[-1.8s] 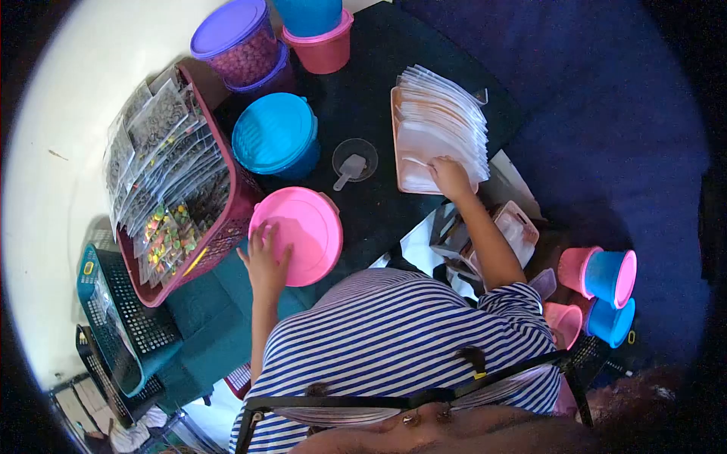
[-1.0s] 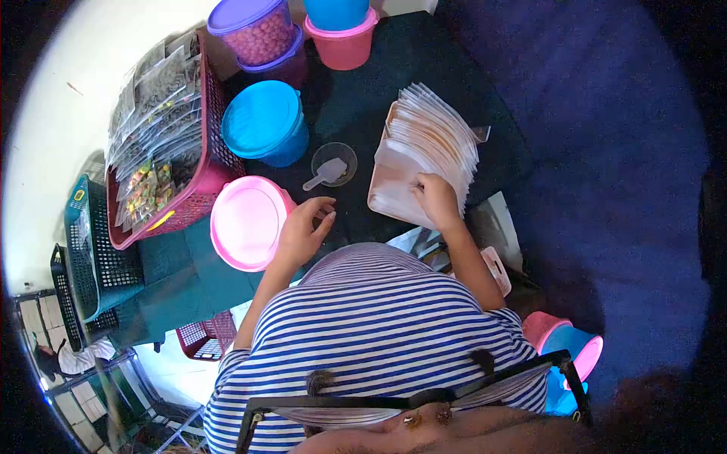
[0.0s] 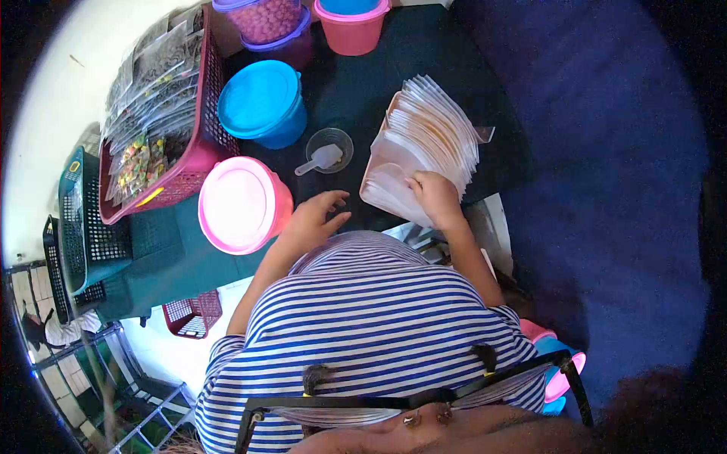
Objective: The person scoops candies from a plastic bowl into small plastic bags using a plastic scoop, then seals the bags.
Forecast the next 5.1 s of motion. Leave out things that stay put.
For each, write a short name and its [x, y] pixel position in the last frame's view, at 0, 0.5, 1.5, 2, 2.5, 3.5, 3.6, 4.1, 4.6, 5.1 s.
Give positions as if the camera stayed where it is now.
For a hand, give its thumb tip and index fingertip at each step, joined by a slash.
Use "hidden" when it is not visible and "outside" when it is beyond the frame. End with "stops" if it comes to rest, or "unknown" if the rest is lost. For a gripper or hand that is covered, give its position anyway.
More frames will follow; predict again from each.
small clear plastic bag: [400, 191] [381, 177] [235, 247] [180, 247] [162, 246] [154, 252] [153, 253] [157, 253] [162, 247] [173, 243]
left hand: [347, 217]/[346, 195] [318, 217]/[309, 185] [243, 260]/[237, 254] [184, 266]/[182, 255] [161, 260]/[164, 259] [156, 269]/[155, 263] [155, 271]/[155, 265] [162, 274]/[161, 272] [165, 269]/[162, 267] [183, 267]/[180, 266]
right hand: [409, 183]/[416, 182] [403, 161]/[402, 163] [249, 262]/[248, 256] [182, 275]/[182, 261] [163, 272]/[166, 262] [158, 276]/[161, 267] [159, 279]/[161, 268] [165, 278]/[166, 272] [171, 275]/[177, 271] [186, 268]/[194, 266]

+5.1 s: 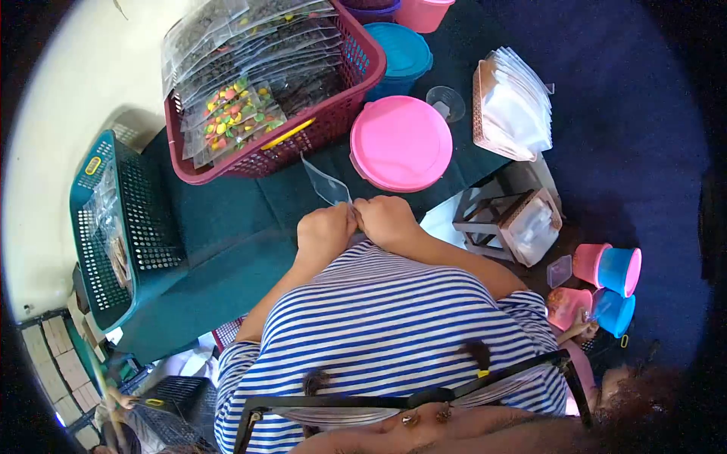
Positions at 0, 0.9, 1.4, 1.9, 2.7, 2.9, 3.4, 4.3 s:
pink plastic candy bowl: [399, 148] [399, 148] [399, 148] [399, 148] [399, 148] [399, 148] [401, 143] [423, 132]
round pink lid: [401, 143] [401, 143] [401, 143] [401, 143] [401, 143] [402, 140] [407, 139] [411, 37]
small clear plastic bag: [329, 188] [343, 184] [354, 204] [343, 205] [362, 181] [369, 170] [367, 187] [384, 174]
left hand: [352, 215]/[342, 218] [346, 207]/[341, 199] [351, 219]/[347, 184] [360, 219]/[355, 186] [374, 191]/[356, 163] [388, 179]/[358, 159] [381, 179]/[355, 182] [405, 167]/[366, 170]
right hand: [357, 215]/[364, 213] [361, 197]/[365, 188] [368, 199]/[363, 190] [372, 203]/[372, 188] [485, 189]/[457, 144] [443, 183]/[436, 171] [453, 170]/[450, 162] [434, 64]/[436, 58]

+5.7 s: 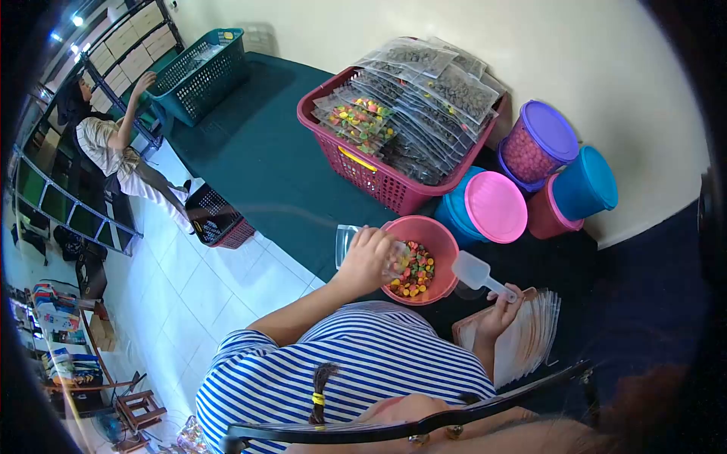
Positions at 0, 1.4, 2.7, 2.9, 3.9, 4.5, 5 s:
small clear plastic bag: [363, 250] [371, 267] [402, 251] [398, 252] [404, 267] [408, 307] [430, 301]
translucent plastic scoop: [482, 276] [436, 283] [445, 282] [449, 286] [473, 282] [441, 308] [442, 303]
left hand: [394, 272]/[394, 236] [424, 290]/[431, 260] [442, 288]/[451, 262] [438, 289]/[448, 263] [421, 282]/[414, 258] [428, 324]/[439, 308] [431, 317]/[436, 304]
right hand: [503, 293]/[506, 286] [450, 288]/[452, 279] [466, 287]/[463, 287] [471, 289]/[470, 293] [511, 292]/[511, 300] [461, 307]/[461, 308] [440, 306]/[441, 305]

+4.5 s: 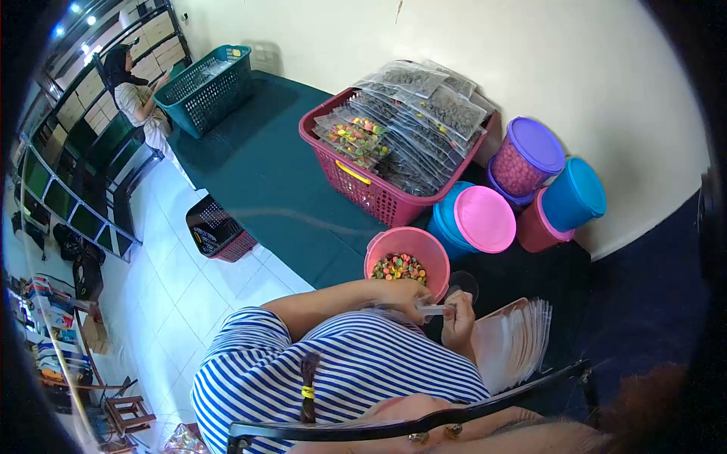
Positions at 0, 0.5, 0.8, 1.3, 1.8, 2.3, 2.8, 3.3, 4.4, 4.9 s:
small clear plastic bag: [398, 309] [419, 304] [423, 296] [417, 300] [417, 297] [412, 301] [429, 285] [396, 311] [353, 259] [350, 244]
translucent plastic scoop: [429, 310] [431, 305] [436, 298] [432, 298] [440, 289] [433, 295] [441, 284] [428, 308] [543, 331] [483, 291]
left hand: [416, 324]/[427, 310] [420, 319]/[425, 308] [417, 310]/[432, 286] [413, 313]/[425, 297] [416, 315]/[436, 301] [418, 315]/[436, 299] [424, 303]/[448, 281] [414, 327]/[431, 314] [374, 257]/[380, 240] [368, 242]/[370, 227]
right hand: [447, 304]/[448, 308] [427, 306]/[429, 307] [451, 295]/[450, 300] [451, 292]/[447, 293] [448, 280]/[451, 282] [431, 286]/[434, 285] [432, 294]/[438, 295] [429, 304]/[423, 303] [543, 347]/[536, 332] [494, 312]/[485, 304]

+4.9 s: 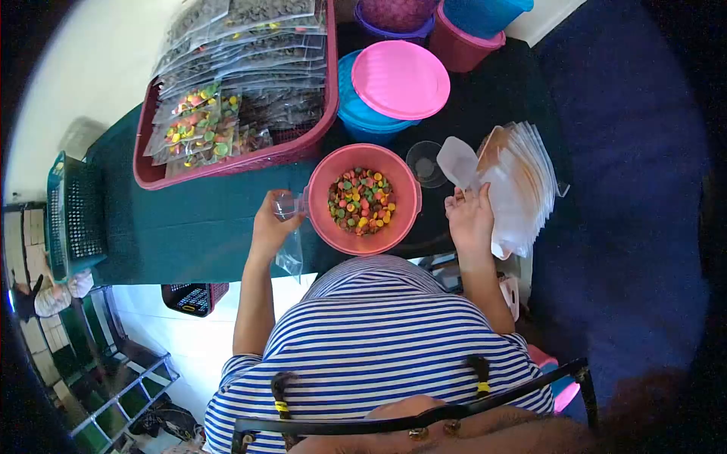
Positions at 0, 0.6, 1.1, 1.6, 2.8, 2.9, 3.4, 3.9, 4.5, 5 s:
pink plastic candy bowl: [362, 199] [354, 203] [358, 200] [362, 201] [356, 192] [352, 189] [327, 206] stops
small clear plastic bag: [289, 233] [297, 220] [290, 217] [296, 218] [289, 216] [287, 214] [264, 214] [254, 219] [267, 225] [261, 235]
translucent plastic scoop: [460, 167] [384, 193] [378, 181] [352, 188] [345, 196] [348, 195] [367, 200] [375, 204] [355, 212] [328, 220]
left hand: [301, 214]/[289, 196] [313, 222]/[301, 194] [308, 223]/[293, 194] [313, 224]/[300, 195] [308, 215]/[292, 188] [305, 213]/[288, 187] [277, 209]/[272, 180] [269, 217]/[248, 187] [286, 239]/[271, 202] [290, 249]/[281, 210]
right hand: [489, 184]/[472, 178] [408, 204]/[408, 201] [383, 201]/[385, 191] [353, 210]/[351, 198] [374, 208]/[373, 210] [380, 210]/[380, 209] [409, 215]/[409, 218] [409, 204]/[407, 208] [402, 207]/[399, 211] [372, 208]/[374, 210]

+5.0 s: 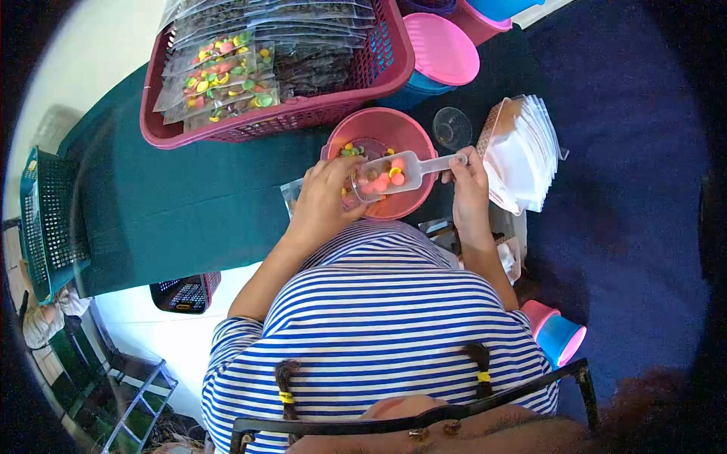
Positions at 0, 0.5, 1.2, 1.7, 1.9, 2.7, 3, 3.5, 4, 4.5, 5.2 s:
pink plastic candy bowl: [381, 162] [381, 162] [379, 163] [382, 162] [387, 162] [399, 162] [391, 161] [383, 160] stops
small clear plastic bag: [329, 191] [346, 197] [307, 195] [311, 188] [318, 185] [331, 195] [324, 193] [316, 188] [328, 192] [348, 193] [309, 190]
translucent plastic scoop: [403, 171] [381, 196] [416, 155] [377, 160] [378, 161] [373, 164] [383, 165] [398, 155] [392, 166] [407, 158] [426, 152]
left hand: [363, 204]/[360, 160] [367, 214]/[368, 170] [327, 192]/[308, 161] [334, 183]/[315, 157] [342, 184]/[322, 155] [359, 200]/[342, 160] [347, 197]/[333, 159] [341, 190]/[323, 156] [346, 201]/[340, 163] [369, 205]/[361, 163] [331, 182]/[310, 155]
right hand: [452, 157]/[453, 160] [418, 195]/[421, 188] [441, 161]/[443, 152] [386, 169]/[390, 158] [392, 166]/[398, 158] [393, 159]/[398, 160] [418, 153]/[416, 154] [443, 146]/[440, 148] [437, 142]/[436, 144] [442, 131]/[450, 126] [451, 153]/[458, 139]

